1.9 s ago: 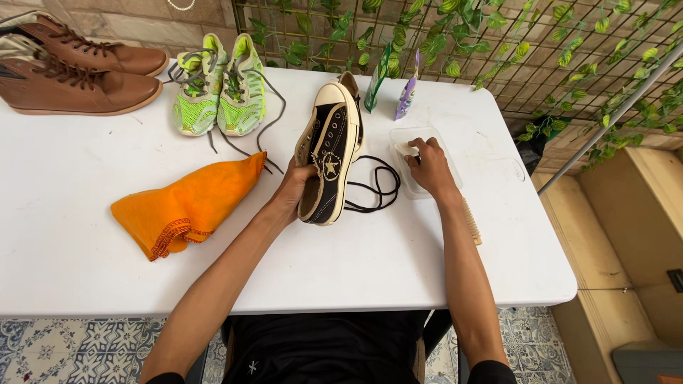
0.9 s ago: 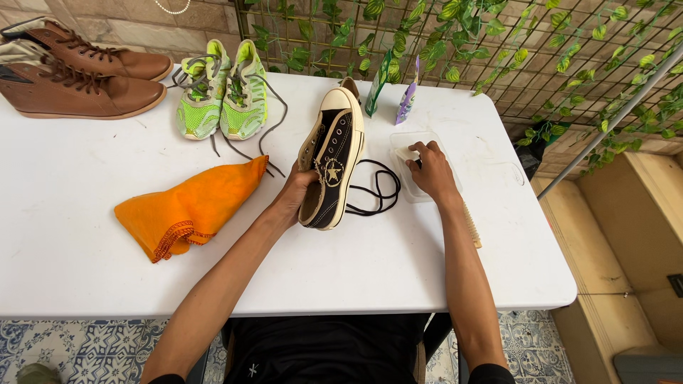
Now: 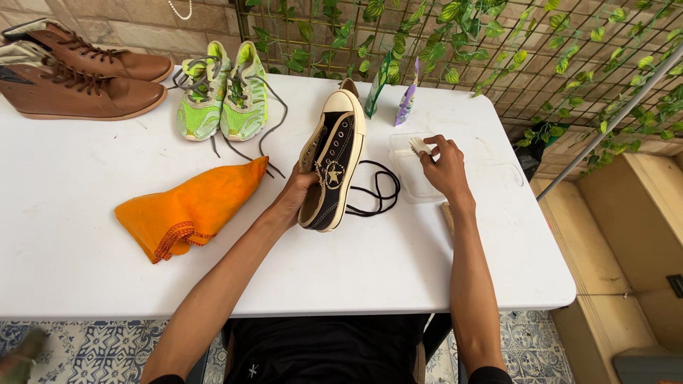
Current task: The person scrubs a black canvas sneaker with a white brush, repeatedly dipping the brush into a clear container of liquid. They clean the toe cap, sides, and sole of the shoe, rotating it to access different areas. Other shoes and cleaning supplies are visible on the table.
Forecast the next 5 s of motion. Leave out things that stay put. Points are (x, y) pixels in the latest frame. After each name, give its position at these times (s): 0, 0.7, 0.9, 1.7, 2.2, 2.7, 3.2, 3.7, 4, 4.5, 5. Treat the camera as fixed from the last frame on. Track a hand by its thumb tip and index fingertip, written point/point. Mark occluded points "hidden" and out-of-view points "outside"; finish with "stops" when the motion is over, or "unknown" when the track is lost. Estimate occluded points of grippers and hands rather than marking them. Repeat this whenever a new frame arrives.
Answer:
black canvas sneaker with cream toe cap: (332, 162) (332, 163) (332, 163) (337, 170) (342, 179) (344, 181) stops
white brush with black handle: (423, 149) (427, 150) (427, 149) (435, 145) (401, 153) (383, 156) (382, 154) (374, 164) (377, 162) (384, 155) (374, 163)
left hand: (333, 179)/(331, 152) (332, 180)/(333, 153) (332, 182)/(334, 153) (333, 178)/(334, 138) (336, 187)/(333, 139) (343, 193)/(332, 138) (347, 189)/(334, 140) (344, 201)/(339, 142) stops
right hand: (424, 155)/(426, 144) (428, 156)/(429, 147) (421, 154)/(429, 145) (433, 149)/(432, 138) (389, 157)/(396, 137) (374, 162)/(383, 143) (375, 159)/(383, 142) (363, 173)/(370, 153) (366, 171)/(374, 150) (374, 162)/(383, 145) (365, 171)/(371, 152)

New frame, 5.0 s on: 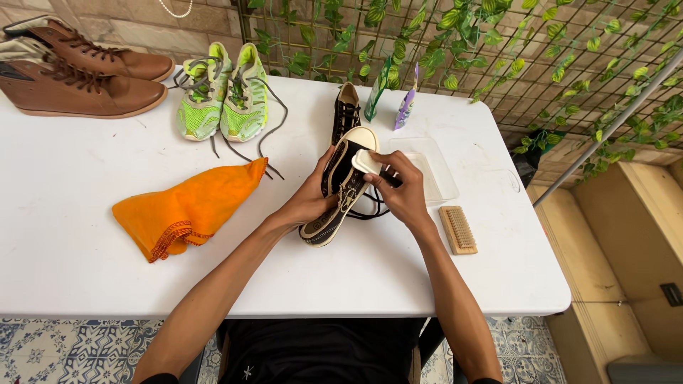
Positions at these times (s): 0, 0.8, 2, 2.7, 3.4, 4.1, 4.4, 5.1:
white brush with black handle: (374, 165) (380, 161) (381, 160) (379, 160) (377, 161) (369, 172) (370, 172) (365, 180)
right hand: (364, 173)/(371, 155) (371, 167)/(380, 149) (372, 168)/(379, 150) (369, 166)/(377, 149) (367, 170)/(375, 151) (360, 182)/(366, 161) (362, 180)/(367, 159) (358, 188)/(358, 169)

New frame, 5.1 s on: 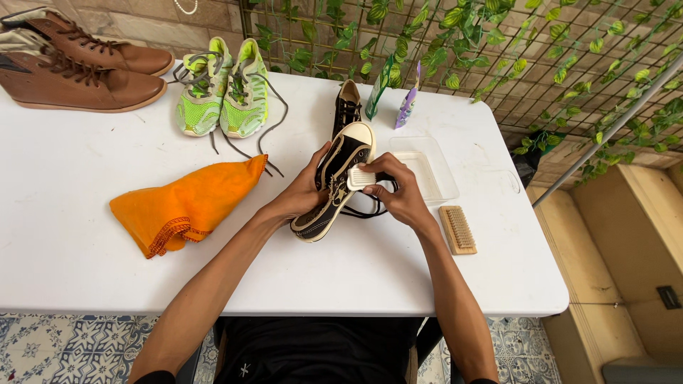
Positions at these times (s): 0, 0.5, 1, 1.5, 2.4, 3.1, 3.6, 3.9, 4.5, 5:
white brush with black handle: (366, 178) (384, 158) (364, 174) (378, 161) (427, 149) (409, 161) (411, 162) (425, 151) (430, 158) (443, 152)
right hand: (359, 186)/(359, 167) (377, 167)/(380, 149) (354, 184)/(356, 165) (371, 170)/(375, 150) (420, 155)/(429, 143) (414, 169)/(412, 156) (417, 169)/(416, 156) (429, 161)/(429, 146) (421, 159)/(432, 154) (435, 153)/(445, 151)

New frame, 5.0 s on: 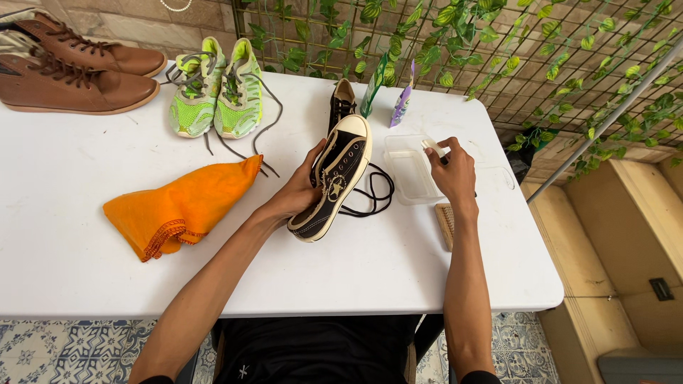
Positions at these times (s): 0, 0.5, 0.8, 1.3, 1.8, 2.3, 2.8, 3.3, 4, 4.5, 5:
white brush with black handle: (437, 150) (371, 161) (367, 164) (361, 176) (358, 174) (367, 167) (360, 177) (374, 159) (365, 168) (374, 160) (358, 171)
left hand: (319, 197)/(326, 138) (331, 198)/(329, 151) (331, 204)/(329, 152) (329, 204)/(330, 150) (327, 194)/(322, 146) (330, 200)/(326, 148) (330, 203)/(330, 148) (329, 195)/(326, 145) (334, 186)/(328, 139) (329, 200)/(332, 136) (335, 203)/(334, 140)
right hand: (428, 151)/(438, 149) (362, 167)/(370, 152) (362, 169)/(368, 158) (353, 182)/(359, 170) (350, 183)/(355, 168) (362, 173)/(367, 162) (353, 182)/(358, 168) (372, 165)/(377, 156) (359, 175)/(366, 164) (365, 167)/(376, 155) (350, 180)/(359, 164)

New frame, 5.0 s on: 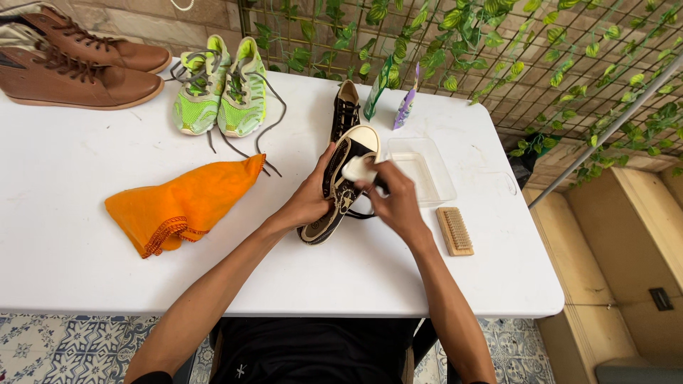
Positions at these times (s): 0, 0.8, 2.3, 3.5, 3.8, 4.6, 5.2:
white brush with black handle: (363, 173) (356, 180) (372, 166) (349, 182) (348, 185) (362, 173) (363, 172)
left hand: (338, 205)/(339, 141) (330, 201)/(331, 139) (343, 190)/(326, 139) (341, 185)/(331, 140) (332, 194)/(336, 143) (329, 199)/(340, 137) (329, 203)/(342, 139)
right hand: (354, 181)/(364, 166) (348, 187)/(357, 174) (366, 172)/(374, 158) (349, 191)/(354, 174) (349, 194)/(354, 180) (354, 182)/(363, 168) (357, 178)/(364, 164)

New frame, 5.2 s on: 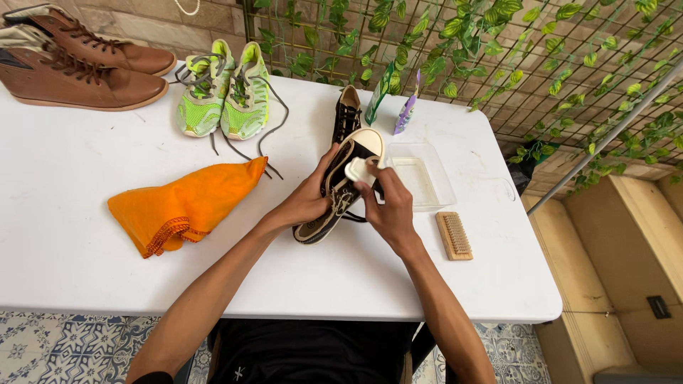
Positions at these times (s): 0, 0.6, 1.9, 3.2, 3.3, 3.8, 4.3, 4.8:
black canvas sneaker with cream toe cap: (339, 186) (339, 185) (339, 183) (336, 183) (337, 182) (340, 182) (334, 173) (334, 175)
white brush with black handle: (364, 174) (348, 183) (362, 173) (348, 187) (358, 175) (372, 165) (343, 191) (339, 192)
left hand: (330, 205)/(343, 141) (323, 203)/(338, 141) (327, 202)/(337, 141) (326, 202)/(336, 138) (328, 200)/(336, 137) (328, 203)/(339, 141) (321, 196)/(323, 135) (331, 189)/(324, 137)
right hand: (358, 180)/(365, 167) (343, 193)/(351, 177) (352, 182)/(364, 168) (341, 197)/(351, 182) (350, 185)/(359, 171) (365, 171)/(376, 162) (336, 198)/(344, 184) (334, 202)/(341, 184)

